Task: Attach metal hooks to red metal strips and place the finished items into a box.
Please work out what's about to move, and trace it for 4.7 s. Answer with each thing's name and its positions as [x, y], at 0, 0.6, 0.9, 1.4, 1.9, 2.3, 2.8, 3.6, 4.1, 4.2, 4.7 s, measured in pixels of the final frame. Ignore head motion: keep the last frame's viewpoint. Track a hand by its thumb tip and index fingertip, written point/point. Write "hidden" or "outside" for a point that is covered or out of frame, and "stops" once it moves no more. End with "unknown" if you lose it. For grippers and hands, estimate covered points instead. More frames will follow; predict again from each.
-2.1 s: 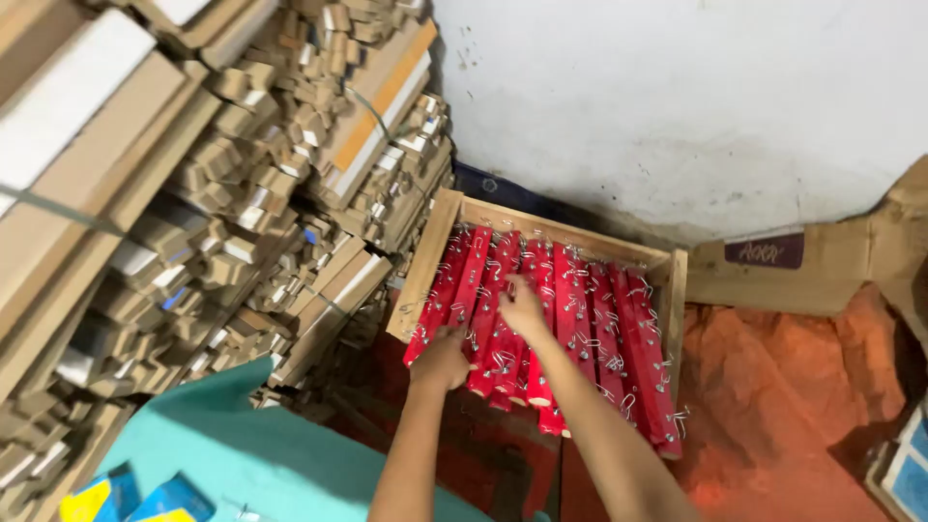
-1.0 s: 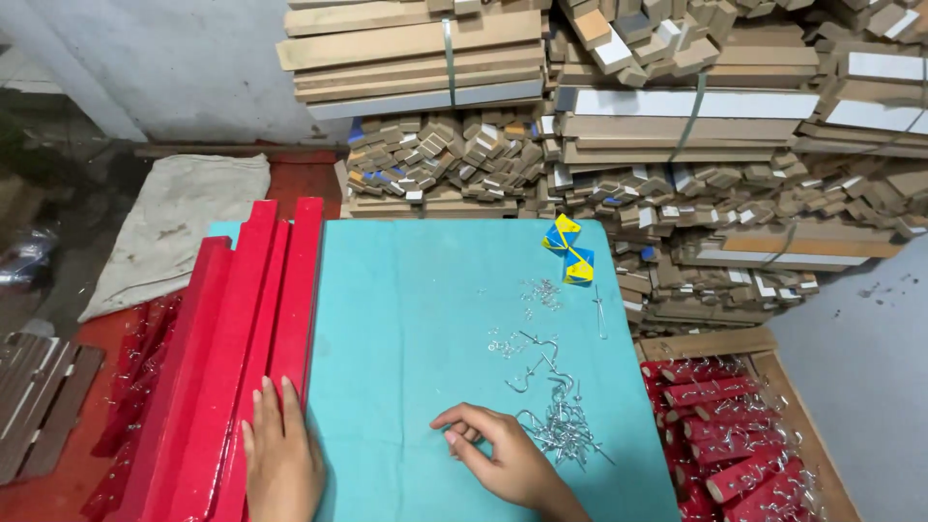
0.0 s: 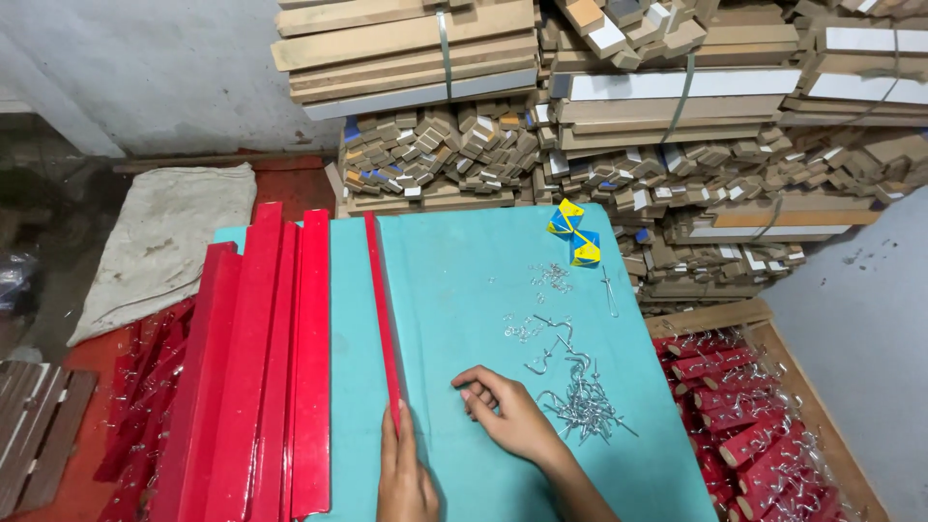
long red strip: [390, 355] [461, 355] [458, 352] [465, 347] [466, 342] stops
left hand: [407, 470]/[402, 404] [481, 424]/[434, 366] [478, 342]/[438, 283] [474, 342]/[455, 288] stops
right hand: [463, 393]/[454, 390] [448, 371]/[465, 364] [517, 325]/[512, 309] [495, 282]/[493, 281] [473, 255]/[470, 252] [471, 251]/[471, 252] [468, 256]/[470, 255] [469, 262]/[474, 263] [465, 259]/[473, 262] stops

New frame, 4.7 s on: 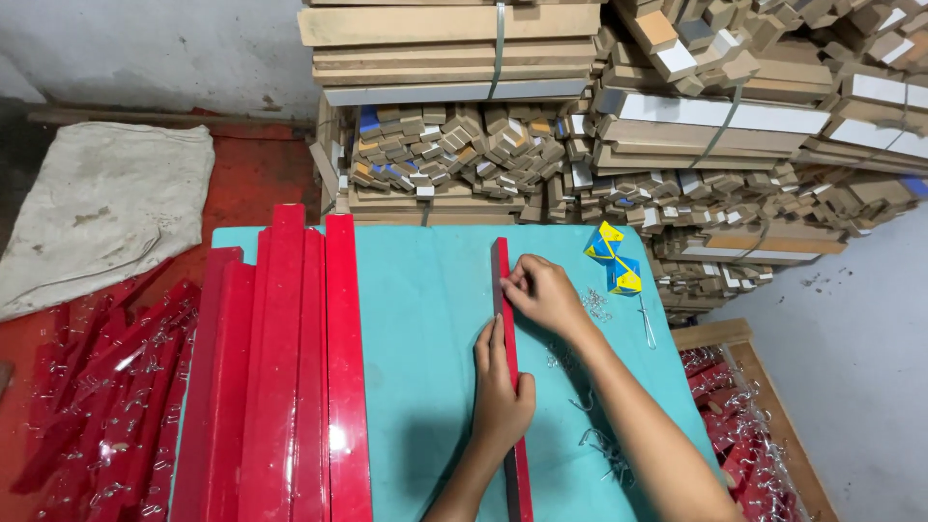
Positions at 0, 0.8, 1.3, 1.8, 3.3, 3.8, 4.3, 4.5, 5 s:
right hand: [503, 282]/[519, 286] [499, 280]/[504, 283] [504, 280]/[518, 288] [499, 284]/[505, 280] [500, 284]/[510, 283] [505, 285]/[500, 276] [505, 280]/[514, 292] [501, 281]/[510, 287] [556, 351]/[554, 344]

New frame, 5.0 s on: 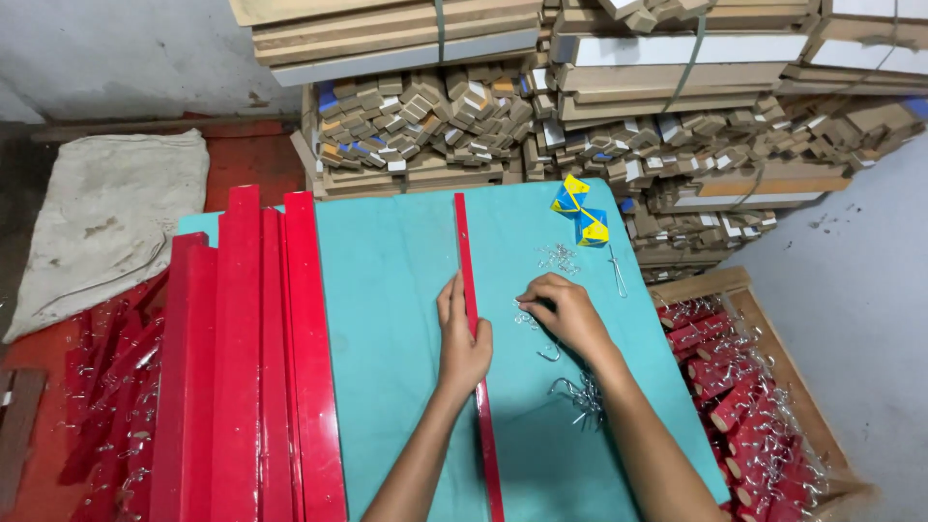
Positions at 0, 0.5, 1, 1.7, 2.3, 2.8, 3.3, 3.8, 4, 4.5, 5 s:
small metal screw eye: hidden hidden [520, 317] [487, 426] [487, 427] [490, 426] [488, 428] [486, 431] [483, 426] [488, 428] [483, 419]
left hand: [477, 326]/[459, 270] [487, 338]/[464, 281] [514, 455]/[484, 345] [510, 471]/[485, 358] [509, 469]/[485, 358] [512, 469]/[483, 357] [497, 465]/[484, 356] [514, 470]/[485, 360] [504, 470]/[485, 355] [514, 471]/[487, 357] [513, 470]/[486, 354]
right hand: [523, 309]/[521, 303] [527, 307]/[521, 293] [522, 316]/[523, 314] [494, 425]/[493, 429] [499, 427]/[499, 432] [501, 427]/[496, 428] [493, 429]/[500, 441] [489, 431]/[492, 437] [483, 431]/[504, 442] [493, 429]/[487, 428] [493, 427]/[480, 417]

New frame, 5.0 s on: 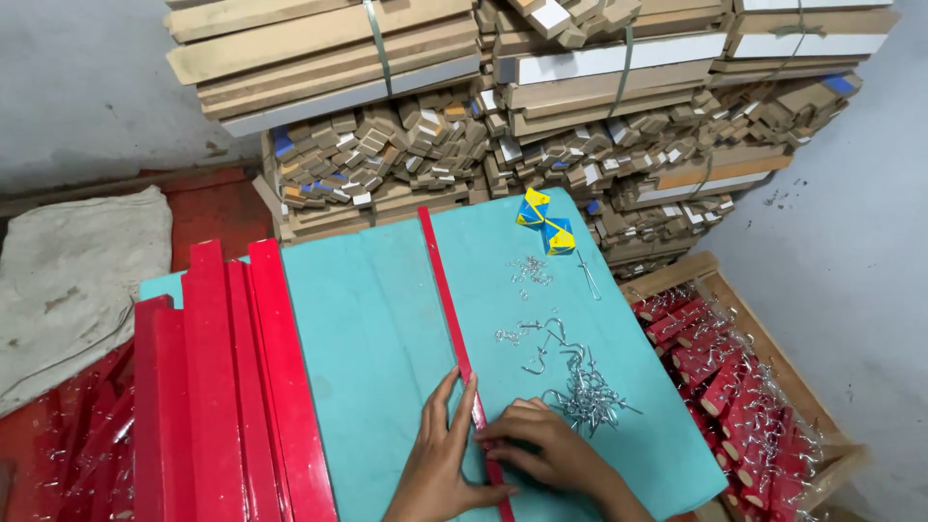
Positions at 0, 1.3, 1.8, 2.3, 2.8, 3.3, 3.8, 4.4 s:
small metal screw eye: [480, 442] [486, 451] [485, 455] [478, 445] [482, 446] [482, 445] [472, 448] [460, 451]
left hand: [517, 489]/[474, 376] [521, 493]/[474, 375] [521, 495]/[474, 376] [518, 494]/[472, 375] [513, 490]/[471, 374] [518, 491]/[469, 375] [507, 494]/[458, 373] outside/[470, 392]
right hand: [490, 450]/[476, 441] [490, 449]/[485, 452] [483, 455]/[485, 453] [490, 450]/[474, 447] [478, 447]/[500, 453] [495, 448]/[481, 446] [544, 378]/[526, 353] [521, 452]/[520, 427]

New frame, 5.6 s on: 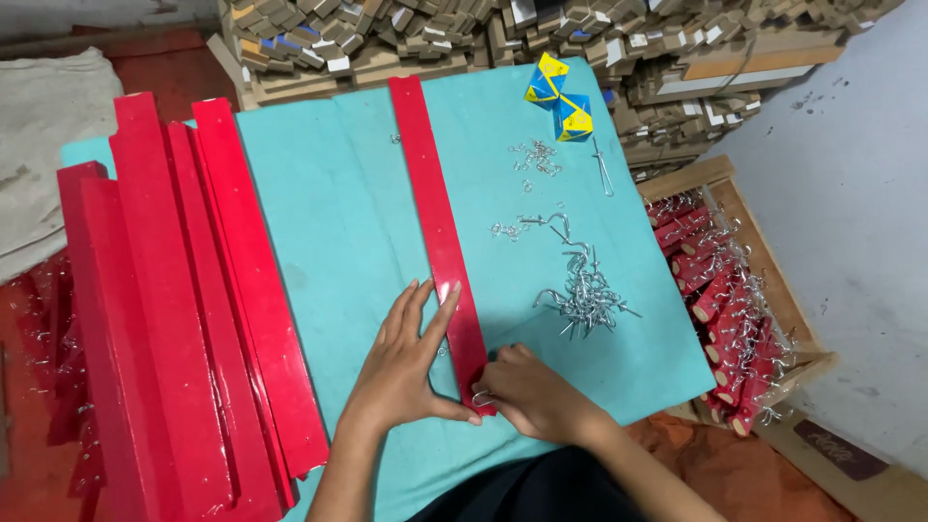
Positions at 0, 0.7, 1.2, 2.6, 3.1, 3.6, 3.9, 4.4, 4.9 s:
long red strip: [441, 239] [448, 243] [452, 252] [446, 246] [449, 247] [449, 241] [449, 242] [452, 247] [452, 254]
curved metal hook: hidden hidden hidden [486, 303] [478, 302] [466, 309] [468, 300] stops
left hand: [483, 426]/[458, 291] [481, 424]/[461, 291] [485, 431]/[461, 295] [472, 343]/[457, 303] [478, 364]/[457, 297] [482, 362]/[456, 290] [482, 362]/[453, 284] [483, 365]/[455, 292] [480, 373]/[461, 290]
right hand: [487, 398]/[483, 400] [481, 393]/[487, 405] [531, 289]/[527, 276] [485, 308]/[477, 306] [484, 304]/[485, 303] [470, 316]/[477, 317] [473, 301]/[478, 308] [466, 307]/[477, 313] [475, 310]/[473, 310]

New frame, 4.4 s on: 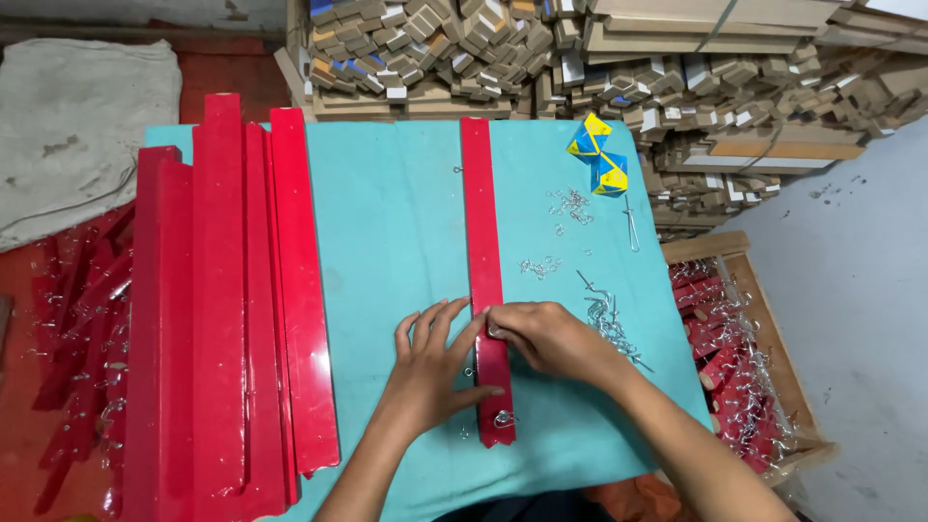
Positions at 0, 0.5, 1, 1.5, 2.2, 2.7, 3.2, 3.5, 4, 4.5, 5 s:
long red strip: [486, 273] [487, 279] [492, 276] [494, 276] [497, 276] [497, 275] [498, 282] [497, 277] [502, 281] [506, 296] [378, 150]
curved metal hook: [503, 419] [503, 419] [503, 419] [503, 419] [509, 425] [513, 440] [517, 434] [519, 436] hidden hidden hidden
left hand: [498, 391]/[483, 316] [496, 398]/[491, 314] [504, 391]/[494, 310] [506, 396]/[493, 311] [499, 411]/[516, 323] [501, 409]/[519, 325] [499, 422]/[515, 332] [509, 451]/[522, 326] [520, 462]/[525, 333] [542, 506]/[544, 413] [405, 32]/[431, 79]
right hand: [495, 331]/[505, 339] [501, 336]/[500, 336] [510, 335]/[502, 336] [634, 326]/[609, 315] [511, 424]/[512, 430] [515, 430]/[514, 438] [519, 428]/[509, 425] [507, 416]/[519, 421] [597, 338]/[600, 345] [597, 313]/[599, 341] [538, 358]/[535, 371]

